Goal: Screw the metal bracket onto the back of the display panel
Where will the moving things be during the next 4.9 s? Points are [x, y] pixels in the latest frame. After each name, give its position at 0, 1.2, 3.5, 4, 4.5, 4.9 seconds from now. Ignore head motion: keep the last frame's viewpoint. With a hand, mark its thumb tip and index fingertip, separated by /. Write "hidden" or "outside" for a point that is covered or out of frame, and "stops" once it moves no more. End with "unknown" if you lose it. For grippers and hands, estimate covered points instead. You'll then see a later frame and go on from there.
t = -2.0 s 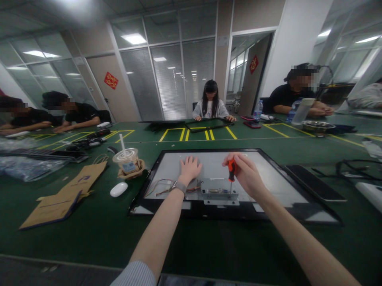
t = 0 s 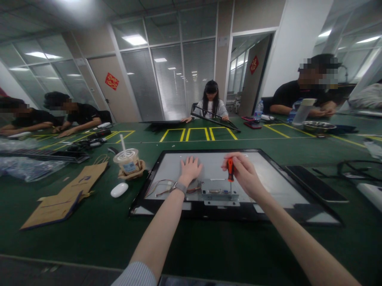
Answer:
right hand: [232, 157]/[225, 158] [234, 162]/[228, 159] [234, 167]/[229, 162] [229, 170]/[224, 163] [228, 159]/[221, 157] [231, 158]/[225, 159]

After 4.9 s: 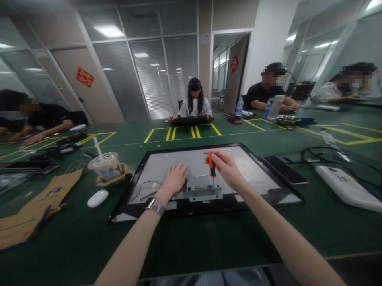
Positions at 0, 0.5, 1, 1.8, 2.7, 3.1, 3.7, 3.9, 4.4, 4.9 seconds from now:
left hand: [187, 172]/[186, 166] [187, 173]/[187, 166] [187, 173]/[187, 166] [187, 173]/[187, 166] [187, 173]/[187, 166] [181, 169]/[182, 169] [175, 172]/[177, 170] [176, 172]/[178, 171] [177, 172]/[179, 170] [172, 168]/[177, 169]
right hand: [211, 154]/[206, 156] [208, 160]/[207, 161] [213, 160]/[206, 156] [216, 161]/[210, 161] [214, 161]/[208, 158] [212, 163]/[206, 160] [210, 164]/[204, 161] [210, 164]/[204, 162] [210, 161]/[206, 163] [213, 157]/[207, 158]

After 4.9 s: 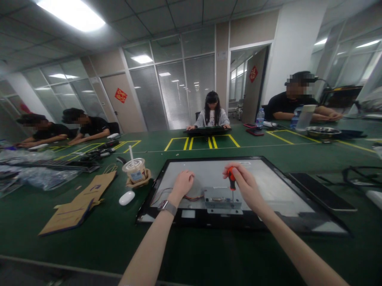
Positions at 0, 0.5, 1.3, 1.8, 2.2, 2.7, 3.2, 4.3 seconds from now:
left hand: [190, 177]/[195, 178] [184, 167]/[188, 167] [195, 176]/[194, 181] [190, 181]/[189, 185] stops
right hand: [232, 168]/[226, 170] [234, 167]/[228, 169] [232, 167]/[227, 169] [226, 172]/[223, 171] [227, 171]/[222, 171] [229, 170]/[224, 170] [238, 164]/[233, 164] [237, 165]/[232, 168]

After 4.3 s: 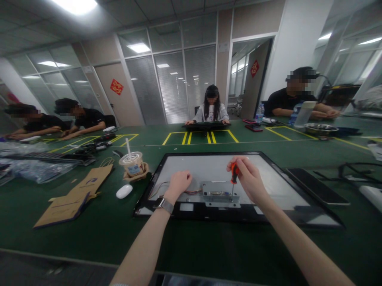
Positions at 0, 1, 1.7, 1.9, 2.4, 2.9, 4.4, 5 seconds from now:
right hand: [237, 160]/[231, 162] [233, 162]/[228, 161] [235, 162]/[228, 163] [230, 166]/[229, 165] [235, 162]/[233, 163] stops

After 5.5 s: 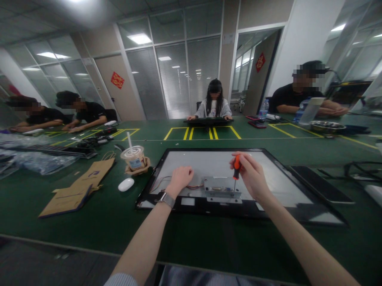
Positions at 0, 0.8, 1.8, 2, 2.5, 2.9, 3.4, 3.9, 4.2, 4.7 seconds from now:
orange and black screwdriver: [236, 172] [236, 172] [230, 173] [231, 173] [242, 173] [246, 176] [244, 176] [239, 172] stops
right hand: [240, 156]/[233, 156] [239, 156]/[232, 156] [230, 162]/[223, 163] [232, 160]/[226, 163] [244, 154]/[245, 163] [245, 155]/[250, 165] [246, 160]/[249, 165] [239, 156]/[241, 166] [245, 153]/[243, 163] [241, 153]/[241, 168]

